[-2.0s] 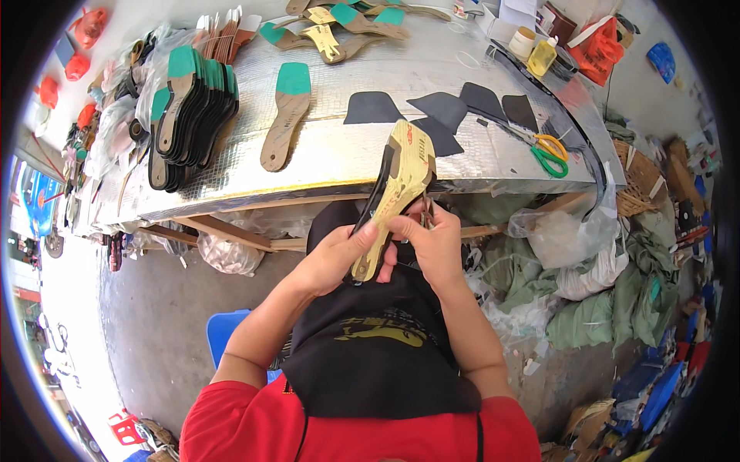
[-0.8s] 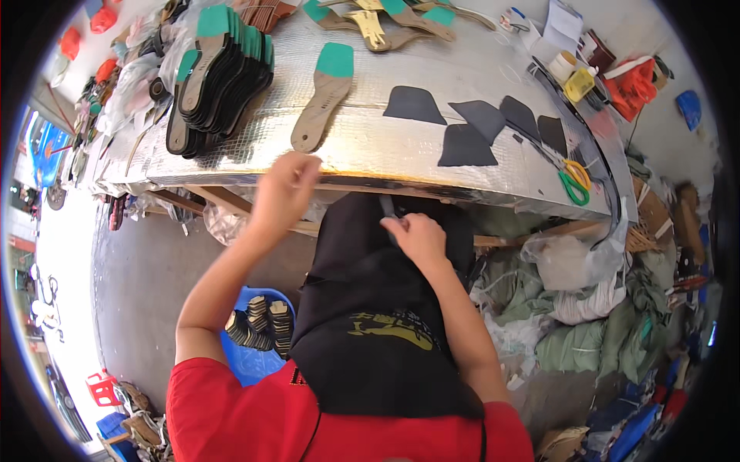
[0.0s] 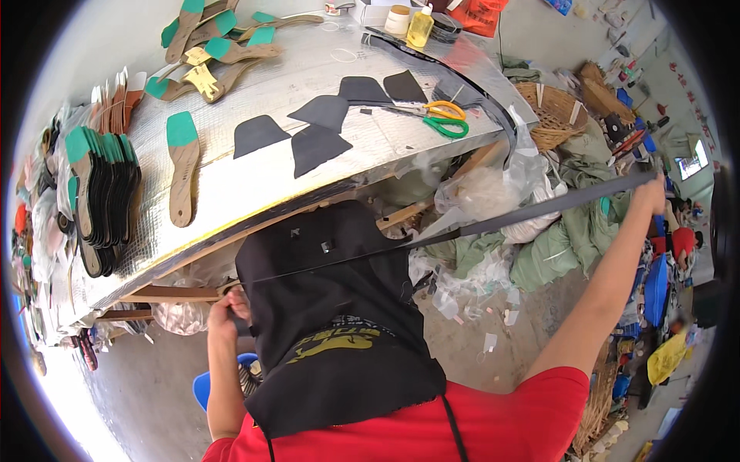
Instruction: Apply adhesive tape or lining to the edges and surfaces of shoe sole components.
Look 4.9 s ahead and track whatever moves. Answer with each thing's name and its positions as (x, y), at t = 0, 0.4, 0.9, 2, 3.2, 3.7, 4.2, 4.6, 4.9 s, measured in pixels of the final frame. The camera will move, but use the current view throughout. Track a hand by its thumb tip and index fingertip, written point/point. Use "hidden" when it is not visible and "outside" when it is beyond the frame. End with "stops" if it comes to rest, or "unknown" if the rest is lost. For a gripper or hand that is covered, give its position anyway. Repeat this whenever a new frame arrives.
green-tipped brown insole with yellow underside: (183, 167) (183, 167) (183, 167) (265, 233) (267, 240) (271, 245) (272, 242) (270, 239) (279, 226)
long black edging strip: (474, 228) (470, 305) (325, 306) (292, 195) (295, 210) (299, 207) (298, 211) (295, 223) (303, 214)
small thread snips: hidden hidden hidden hidden (326, 220) (327, 229) (325, 230) (323, 236) (331, 236)
left hand: (229, 290)/(231, 286) (210, 293)/(220, 291) (226, 206)/(212, 202) (256, 210)/(286, 205) (259, 215)/(274, 209) (268, 219)/(287, 202) (264, 219)/(279, 212) (260, 212)/(276, 202) (278, 217)/(292, 210)
right hand: (649, 177)/(653, 176) (681, 201)/(685, 205) (555, 175)/(540, 165) (309, 217)/(300, 199) (301, 222)/(295, 214) (303, 221)/(302, 209) (302, 224)/(299, 215) (303, 242)/(298, 249) (307, 240)/(302, 242)

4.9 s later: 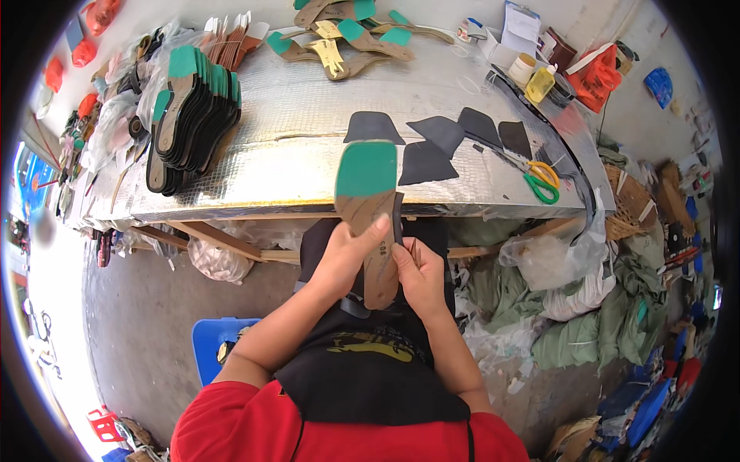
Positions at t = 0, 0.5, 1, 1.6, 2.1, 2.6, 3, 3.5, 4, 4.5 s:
green-tipped brown insole with yellow underside: (372, 224) (348, 212) (379, 239) (341, 189) (312, 178) (357, 268) (372, 268) (404, 267) (374, 248) (347, 236)
long black edging strip: (398, 222) (355, 307) (307, 289) (378, 254) (397, 223) (423, 219) (416, 224) (352, 309) (398, 266) (394, 257)
small thread snips: (415, 252) (413, 245) (411, 237) (410, 244) (410, 249) (420, 253) (427, 255) (435, 258) (426, 265) (415, 271)
left hand: (378, 216)/(390, 214) (372, 217)/(380, 228) (395, 259)/(400, 266) (357, 192)/(368, 201) (333, 169)/(359, 167) (389, 259)/(373, 256) (391, 240)/(386, 248) (416, 239)/(420, 237) (374, 200)/(392, 219) (334, 195)/(366, 211)
right hand: (393, 246)/(385, 246) (390, 278)/(389, 264) (394, 235)/(389, 241) (391, 271)/(388, 260) (386, 247)/(380, 261) (451, 237)/(446, 217) (402, 254)/(409, 249) (417, 245)/(409, 250) (402, 276)/(402, 289) (396, 264)/(391, 265)

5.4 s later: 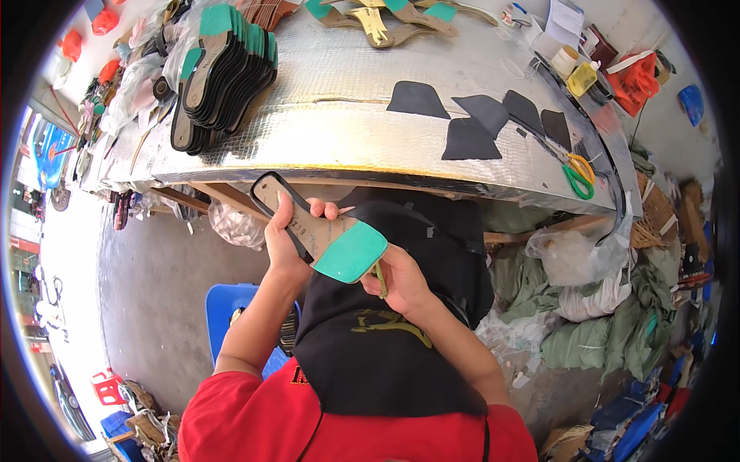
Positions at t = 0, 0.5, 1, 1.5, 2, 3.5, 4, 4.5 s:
green-tipped brown insole with yellow underside: (317, 231) (296, 242) (330, 241) (367, 251) (367, 264) (419, 202) (404, 211) (207, 50)
long black edging strip: (416, 216) (444, 245) (457, 246) stops
small thread snips: (380, 278) (351, 264) (381, 225) (396, 233) hidden hidden (463, 198) (457, 214)
left hand: (278, 189)/(311, 213) (267, 205)/(291, 225) (315, 202)/(332, 238) (383, 230)/(369, 234) (358, 185)/(363, 212) (401, 199)/(434, 218) (404, 234)/(415, 249) (228, 68)/(196, 73)
right hand: (379, 231)/(362, 254) (342, 227)/(341, 254) (372, 229)/(373, 244) (390, 243)/(389, 250) (377, 238)/(385, 249) (452, 217)/(461, 191) (434, 199)/(425, 208) (438, 214)/(430, 215)

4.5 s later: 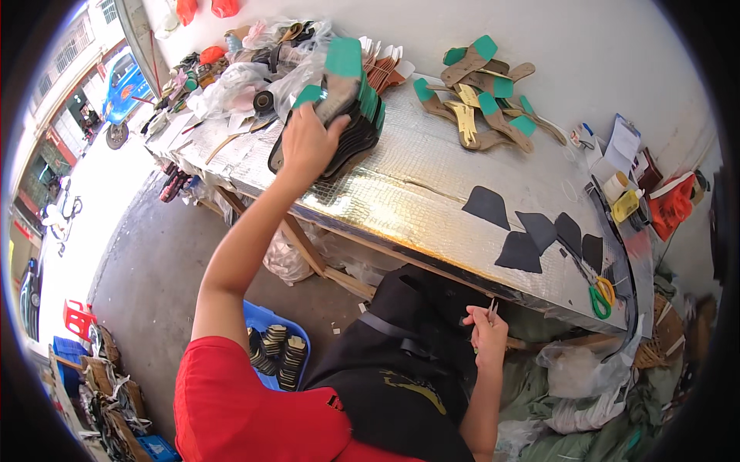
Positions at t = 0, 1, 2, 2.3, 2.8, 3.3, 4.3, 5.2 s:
green-tipped brown insole with yellow underside: (465, 121) (465, 119) (433, 150) (474, 265) (466, 305) (464, 303) (462, 316) (474, 304)
long black edging strip: (393, 331) (411, 339) (473, 297) (526, 268) (500, 291) (492, 292) (497, 299) (499, 297)
small thread snips: (491, 312) (428, 303) (481, 319) (520, 306) (494, 326) stops
left hand: (347, 123)/(316, 112) (467, 138)/(455, 125) (439, 143)/(437, 142) (481, 251)/(490, 243) (476, 282)/(489, 281) (471, 277)/(484, 277) (467, 288)/(479, 287) (481, 306)/(487, 303)
right hand: (476, 308)/(469, 307) (426, 298)/(425, 295) (468, 309)/(461, 309) (513, 286)/(512, 279) (489, 308)/(492, 296) (480, 309)/(480, 299) (486, 311)/(492, 299) (480, 317)/(467, 323)

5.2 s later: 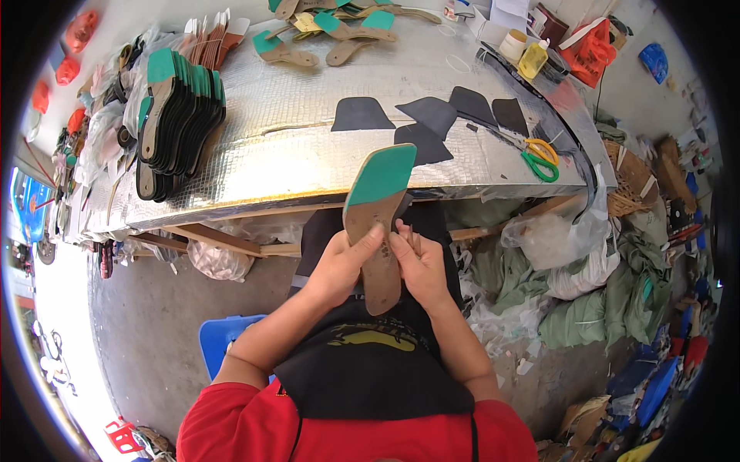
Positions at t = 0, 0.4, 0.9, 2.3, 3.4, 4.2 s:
green-tipped brown insole with yellow underside: (376, 229) (359, 234) (376, 245) (309, 182) (361, 257) (345, 237)
long black edging strip: (404, 208) (392, 213) (304, 282) (366, 290) (392, 200) (380, 251)
small thread snips: (415, 245) (437, 233) (421, 231) (421, 229) hidden (411, 259)
left hand: (384, 228)/(396, 218) (381, 230)/(384, 236) (392, 253)/(399, 256) (349, 198)/(363, 194) (377, 213)/(381, 215) (344, 182)/(358, 199)
right hand: (394, 237)/(385, 248) (413, 226)/(404, 223) (393, 230)/(393, 237) (397, 226)/(387, 236) (377, 239)/(383, 229) (391, 256)/(385, 271)

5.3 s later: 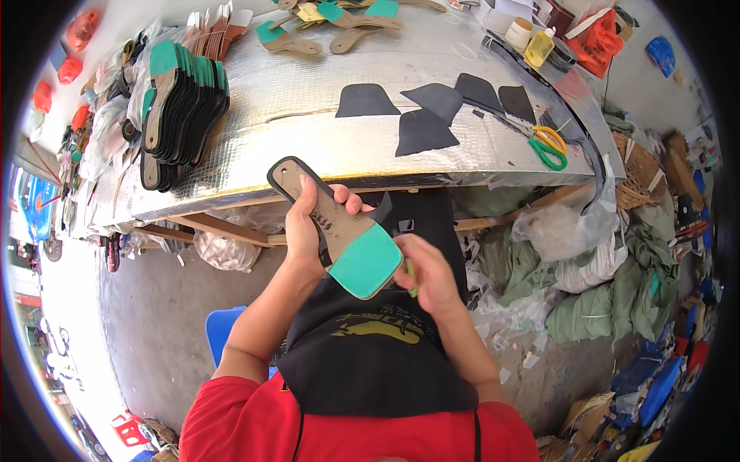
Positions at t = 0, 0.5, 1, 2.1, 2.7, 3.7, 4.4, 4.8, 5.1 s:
green-tipped brown insole with yellow underside: (336, 229) (344, 239) (351, 244) (360, 270) (356, 242) (394, 195) (130, 132) (128, 120) (155, 89)
long black edging strip: (383, 210) (328, 271) stops
small thread snips: (410, 275) (404, 259) (397, 244) hidden hidden (441, 194) (460, 227) (444, 232) (435, 230)
left hand: (303, 174)/(337, 201) (318, 183)/(349, 213) (371, 220)/(370, 234) (345, 186)/(362, 214) (308, 169)/(369, 190) (369, 230)/(387, 238) (140, 143)/(130, 142) (138, 132)/(129, 134) (159, 101)/(148, 103)
right hand: (416, 234)/(395, 244) (393, 233)/(383, 247) (375, 245)/(379, 252) (374, 279)/(377, 274) (376, 243)/(378, 237) (428, 193)/(420, 210) (449, 217)/(434, 229) (431, 225)/(421, 238) (422, 226)/(412, 238)

